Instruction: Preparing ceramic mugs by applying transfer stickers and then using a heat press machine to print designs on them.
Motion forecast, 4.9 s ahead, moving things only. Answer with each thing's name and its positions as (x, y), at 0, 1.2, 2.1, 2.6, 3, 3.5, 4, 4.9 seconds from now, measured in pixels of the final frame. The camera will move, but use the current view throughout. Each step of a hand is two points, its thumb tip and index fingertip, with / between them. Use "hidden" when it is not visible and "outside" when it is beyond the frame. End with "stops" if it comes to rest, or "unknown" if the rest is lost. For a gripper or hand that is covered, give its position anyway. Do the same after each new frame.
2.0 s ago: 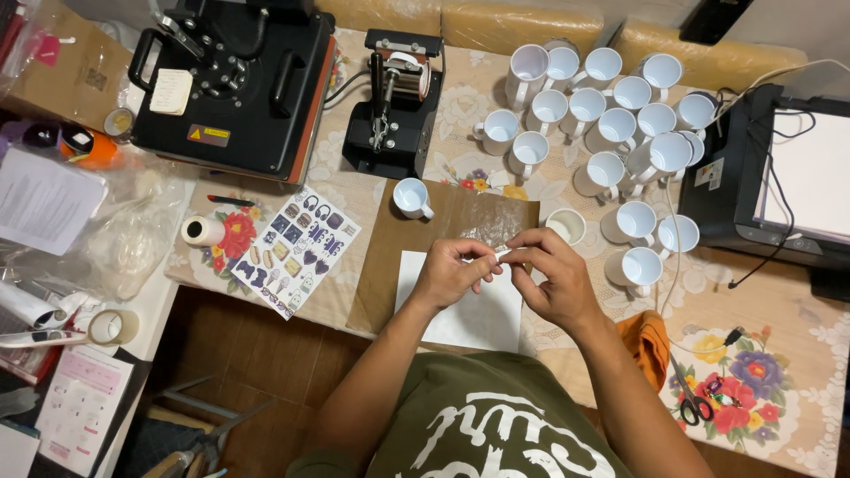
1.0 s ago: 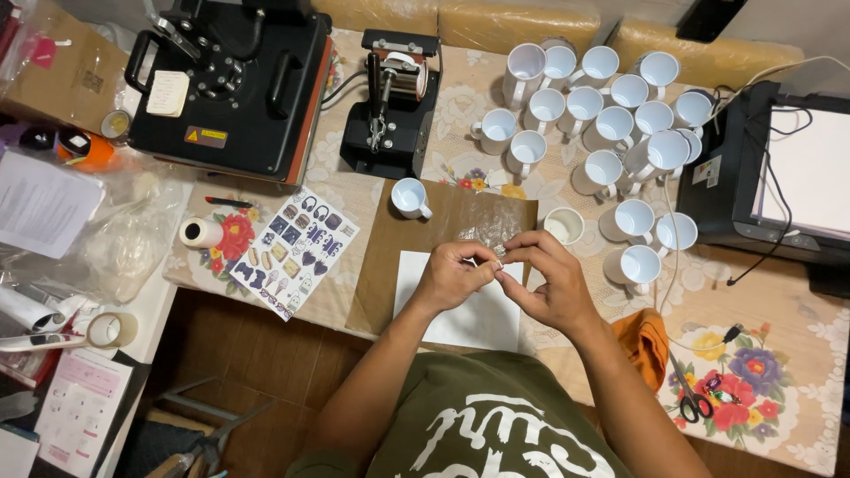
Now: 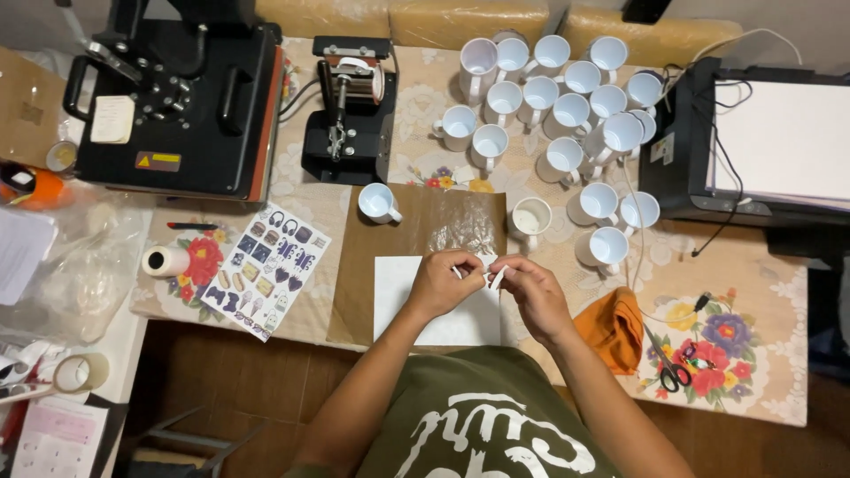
white transfer paper sheet: (437, 301) (444, 298) (441, 289) (453, 282) stops
small white tape strip: (493, 276) (493, 285) (528, 218) (522, 224) hidden hidden hidden hidden
left hand: (484, 272)/(483, 272) (403, 274)/(373, 270) (389, 248)/(390, 236) (399, 239)/(402, 223) (398, 239)/(401, 222) (400, 237)/(403, 224) stops
right hand: (509, 272)/(493, 268) (502, 277)/(504, 276) (529, 215)/(529, 204) (521, 221)/(521, 211) (522, 227)/(518, 217) (529, 233)/(522, 215) (532, 243)/(520, 222) (532, 253)/(524, 235)

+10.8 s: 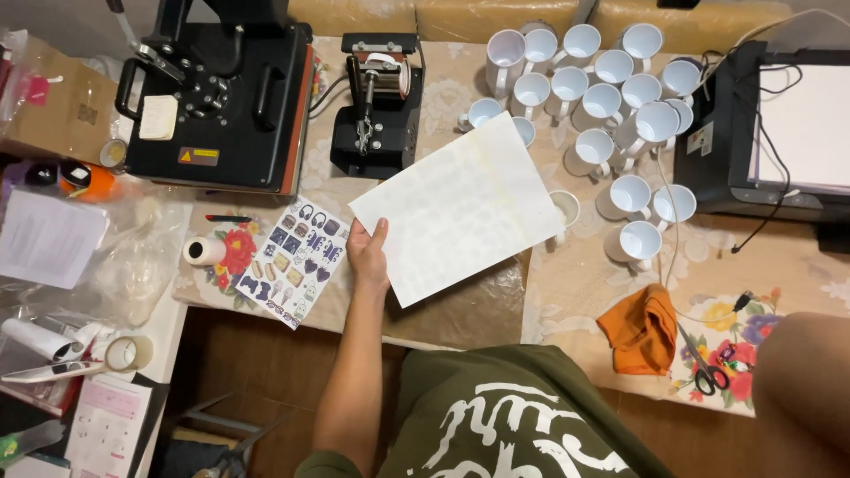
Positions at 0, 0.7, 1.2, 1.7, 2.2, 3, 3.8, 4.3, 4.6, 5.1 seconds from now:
white transfer paper sheet: (457, 208) (462, 194) (460, 192) (470, 197) (470, 203) (489, 229) (468, 152) (490, 138) (503, 135) (473, 175)
left hand: (383, 218)/(374, 208) (374, 206)/(363, 194) (374, 210)/(364, 195) (377, 206)/(368, 194) (380, 209)/(372, 199) (399, 215)/(392, 211) (375, 202)/(361, 185) (396, 210)/(379, 192) (414, 220)/(398, 199) (420, 248)/(423, 216)

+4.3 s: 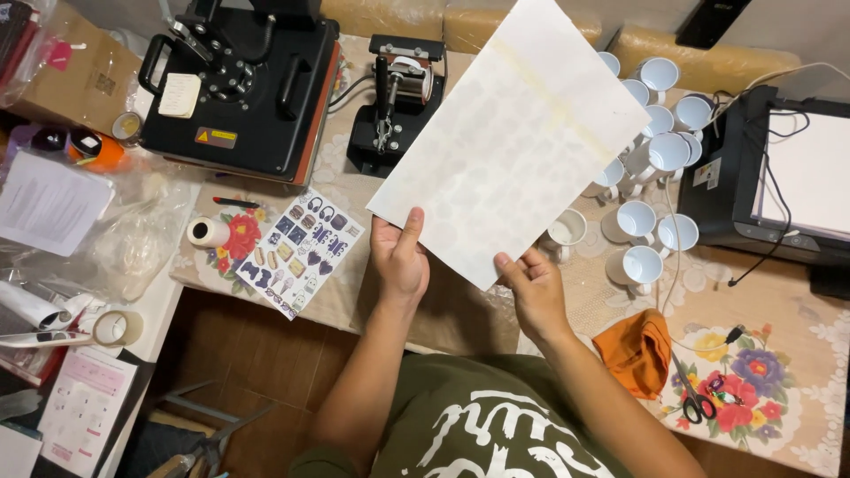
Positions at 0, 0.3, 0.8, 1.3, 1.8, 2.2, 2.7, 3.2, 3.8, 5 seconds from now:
white transfer paper sheet: (511, 143) (525, 140) (492, 175) (471, 145) (473, 146) (486, 160) (482, 173) (489, 180) (451, 207) (411, 290)
left hand: (415, 205)/(399, 185) (431, 216)/(416, 194) (435, 244)/(440, 213) (428, 192)/(425, 182) (436, 198)/(431, 192) (452, 209)/(440, 192) (467, 233)/(452, 204) (458, 213)/(456, 199) (427, 200)/(430, 201) (413, 299)/(408, 280)
right hand: (504, 257)/(501, 251) (550, 235)/(542, 240) (564, 215)/(555, 220) (520, 260)/(531, 242) (505, 263)/(518, 255) (474, 283)/(483, 275) (471, 293)/(482, 283) (492, 296)/(503, 287) (543, 256)/(546, 250) (488, 302)/(497, 298)

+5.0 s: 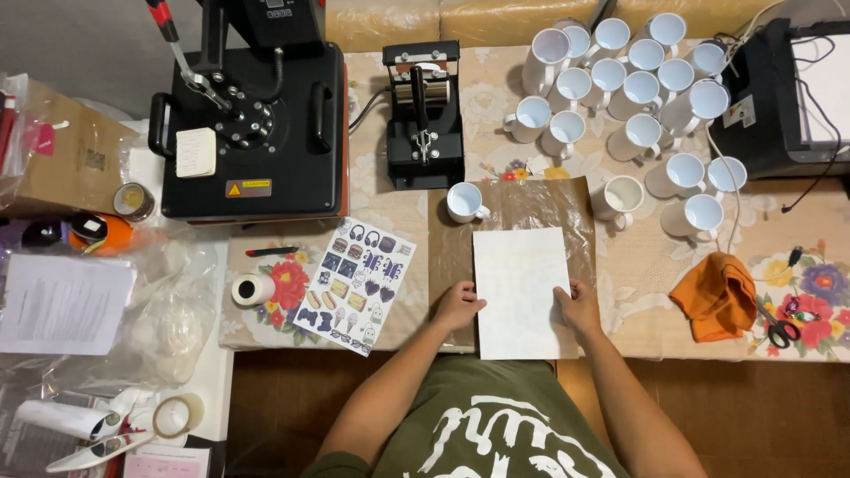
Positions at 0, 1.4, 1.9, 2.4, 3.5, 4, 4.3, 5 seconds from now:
white transfer paper sheet: (522, 292) (538, 243) stops
printed cartoon sticker sheet: (355, 285) (358, 283) (359, 286) (366, 287) (405, 229) (438, 215) (434, 224) (432, 218)
left hand: (485, 301)/(470, 284) (374, 288)/(340, 271) (350, 291)/(305, 283) (346, 293)/(309, 291) (373, 218)/(362, 203) (387, 198)/(377, 176) (383, 194)/(375, 169) (377, 198)/(367, 171)
right hand: (556, 286)/(561, 279) (521, 312)/(524, 298) (569, 316)/(580, 303) (562, 316)/(575, 303) (496, 297)/(494, 276) (519, 308)/(537, 278) (514, 312)/(534, 280) (521, 303)/(524, 273)

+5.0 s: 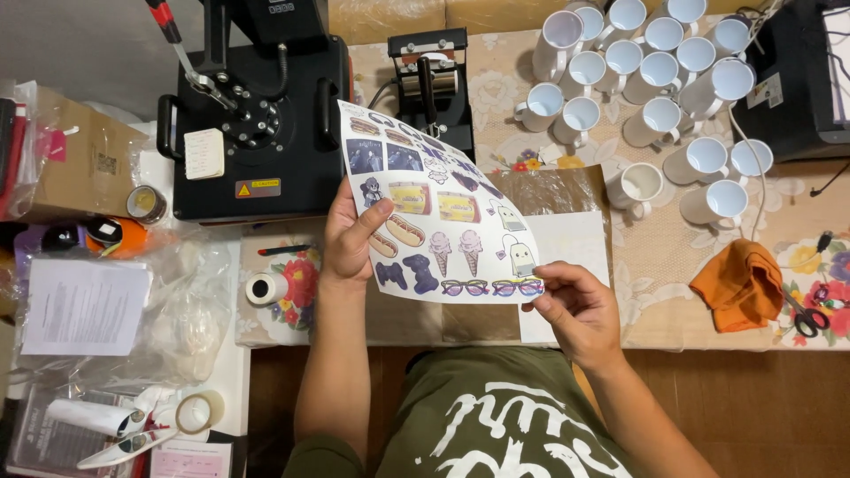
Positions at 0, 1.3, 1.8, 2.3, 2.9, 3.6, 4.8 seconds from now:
printed cartoon sticker sheet: (445, 216) (451, 215) (452, 213) (457, 210) (480, 204) (549, 188) (537, 208)
left hand: (388, 197)/(377, 169) (398, 197)/(388, 168) (398, 197)/(389, 169) (408, 194)/(399, 165) (430, 189)/(421, 160) (499, 178)/(488, 148) (502, 233)/(487, 221)
right hand: (538, 300)/(540, 269) (549, 300)/(555, 281) (555, 281)/(562, 267) (566, 264)/(569, 245) (579, 230)/(581, 207) (642, 197)/(640, 168) (634, 206)/(626, 181)

